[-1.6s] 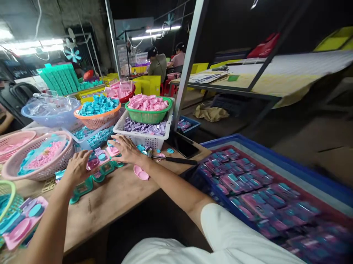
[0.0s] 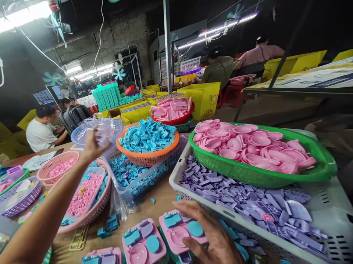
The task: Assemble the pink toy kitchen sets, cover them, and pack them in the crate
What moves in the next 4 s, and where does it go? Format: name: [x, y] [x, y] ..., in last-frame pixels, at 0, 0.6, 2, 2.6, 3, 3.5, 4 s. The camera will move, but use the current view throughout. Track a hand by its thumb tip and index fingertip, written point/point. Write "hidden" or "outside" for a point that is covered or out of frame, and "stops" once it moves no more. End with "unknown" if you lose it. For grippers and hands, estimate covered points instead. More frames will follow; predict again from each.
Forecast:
clear plastic cover: [103, 135] [210, 208] [293, 195] [229, 187] [233, 187] [261, 196] [237, 191]
clear plastic cover: hidden [109, 128] [207, 182] [224, 177] [232, 178] [256, 184] [236, 177]
clear plastic cover: hidden hidden hidden hidden hidden [109, 125] outside
left hand: [110, 144]/[98, 127] [110, 135]/[109, 124] [202, 198]/[205, 180] [140, 144]/[143, 139] unknown
right hand: [184, 234]/[174, 205] [221, 222]/[207, 185] [326, 213]/[296, 173] [248, 201]/[265, 173] [256, 199]/[301, 172] [258, 203]/[317, 180] outside

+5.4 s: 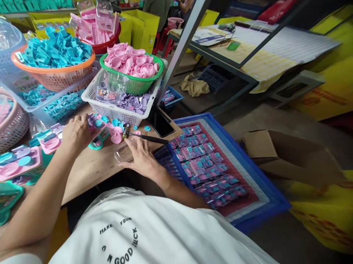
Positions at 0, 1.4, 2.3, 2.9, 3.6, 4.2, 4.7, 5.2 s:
pink and teal toy kitchen set: [98, 131] [87, 163] [105, 154] [102, 156] [103, 157] [103, 155] [101, 151] [93, 139]
clear plastic cover: [125, 153] [122, 156] [100, 153] [102, 154] [102, 155] [106, 152] [101, 149] [92, 135]
left hand: [99, 131]/[87, 118] [96, 176]/[68, 151] [112, 167]/[92, 144] [113, 168]/[94, 145] [111, 167]/[92, 144] [110, 167]/[91, 144] [108, 163]/[93, 138] [100, 147]/[86, 126]
right hand: [120, 163]/[124, 140] [129, 172]/[114, 145] [99, 170]/[76, 142] [104, 170]/[77, 146] [103, 172]/[79, 148] [105, 169]/[81, 142] [107, 165]/[83, 140] [95, 155]/[79, 124]

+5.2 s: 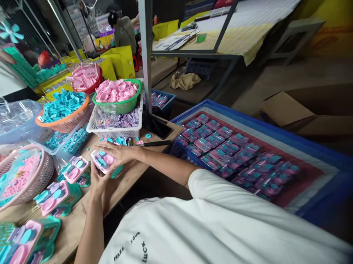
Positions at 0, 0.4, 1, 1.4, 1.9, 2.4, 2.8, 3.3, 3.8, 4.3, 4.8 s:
pink and teal toy kitchen set: [76, 172] [76, 172] [80, 170] [93, 179] [97, 182] [107, 185] [111, 183] stops
clear plastic cover: [105, 112] [103, 114] [118, 141] [131, 167] [131, 173] [120, 181] [103, 185] [106, 185] stops
left hand: [113, 167]/[97, 153] [112, 159]/[85, 153] [77, 168]/[66, 162] [89, 173]/[78, 171] [103, 192]/[79, 173] [116, 197]/[89, 180] [116, 196]/[94, 181] [119, 196]/[96, 180] [118, 196]/[95, 181] [117, 196]/[94, 182] [117, 196]/[98, 183]
right hand: [110, 175]/[92, 153] [102, 119]/[99, 107] [121, 129]/[126, 135] [134, 163]/[136, 161] [141, 186]/[121, 169] [126, 210]/[94, 176] [103, 204]/[74, 188] [106, 209]/[80, 189] [107, 207]/[78, 191] [106, 207]/[82, 189] [103, 207]/[79, 195]

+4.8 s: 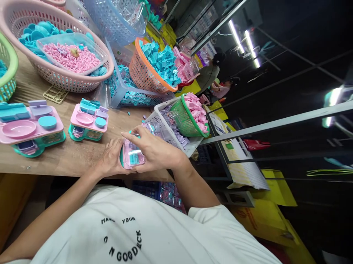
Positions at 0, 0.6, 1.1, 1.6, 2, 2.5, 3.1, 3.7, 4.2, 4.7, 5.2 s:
pink and teal toy kitchen set: [132, 154] [133, 154] [121, 145] [127, 109] stops
pink and teal toy kitchen set: [89, 121] [89, 121] [89, 121] [89, 121] [95, 113] [96, 128] [95, 135] [97, 134] [110, 140] [121, 145] [121, 144]
clear plastic cover: [172, 116] [172, 116] [172, 116] [172, 116] [174, 111] [133, 160] [118, 151] [123, 158] [119, 141] [123, 144] [123, 143]
clear plastic cover: [134, 153] [134, 152] [123, 143] [130, 106] stops
left hand: [131, 168]/[128, 141] [131, 167]/[128, 141] [125, 158]/[117, 128] [112, 137]/[127, 120] [108, 113]/[96, 87] [106, 135]/[90, 121] [100, 155]/[86, 115] [105, 148]/[87, 111] unknown
right hand: [131, 169]/[120, 136] [131, 169]/[121, 136] [123, 163]/[129, 130] [172, 96]/[179, 81] [179, 112]/[186, 112] [148, 154]/[147, 156] [124, 165]/[123, 140] [131, 176]/[119, 149] [116, 163]/[102, 127] [126, 165]/[113, 125] [126, 159]/[109, 136]

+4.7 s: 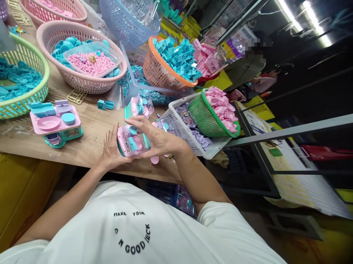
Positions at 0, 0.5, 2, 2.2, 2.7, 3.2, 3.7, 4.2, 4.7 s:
left hand: [134, 156]/[117, 123] [136, 155]/[120, 123] [135, 154]/[122, 124] [135, 154]/[122, 125] [134, 157]/[118, 123] [133, 156]/[122, 126] [133, 156]/[124, 127] stops
right hand: [135, 158]/[123, 120] [136, 153]/[119, 131] [134, 154]/[115, 132] [133, 156]/[115, 134] [132, 160]/[115, 132] [132, 158]/[110, 133] [131, 157]/[111, 132] [135, 156]/[112, 133] [131, 153]/[110, 137]

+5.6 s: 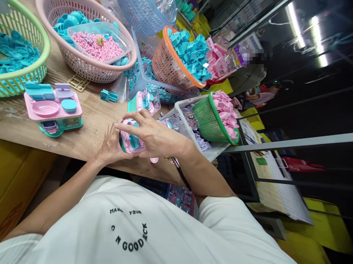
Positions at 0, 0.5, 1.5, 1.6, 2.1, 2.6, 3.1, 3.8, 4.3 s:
pink and teal toy kitchen set: [132, 138] [132, 138] [133, 138] [132, 137] [132, 137] [132, 138] [130, 137] [129, 138] [125, 133]
clear plastic cover: [133, 136] [132, 137] [133, 136] [133, 136] [133, 136] [133, 136] [131, 136] [130, 137] [127, 131]
left hand: [135, 152]/[126, 120] [133, 152]/[126, 121] [134, 153]/[126, 120] [134, 153]/[126, 120] [134, 153]/[125, 120] [134, 153]/[125, 122] [133, 151]/[124, 121] [132, 151]/[125, 123] [130, 145]/[120, 116]
right hand: [132, 152]/[114, 129] [133, 153]/[114, 129] [134, 153]/[116, 129] [134, 151]/[115, 129] [135, 151]/[115, 130] [135, 151]/[114, 132] [132, 155]/[113, 124] [132, 150]/[116, 129] [128, 146]/[113, 118]

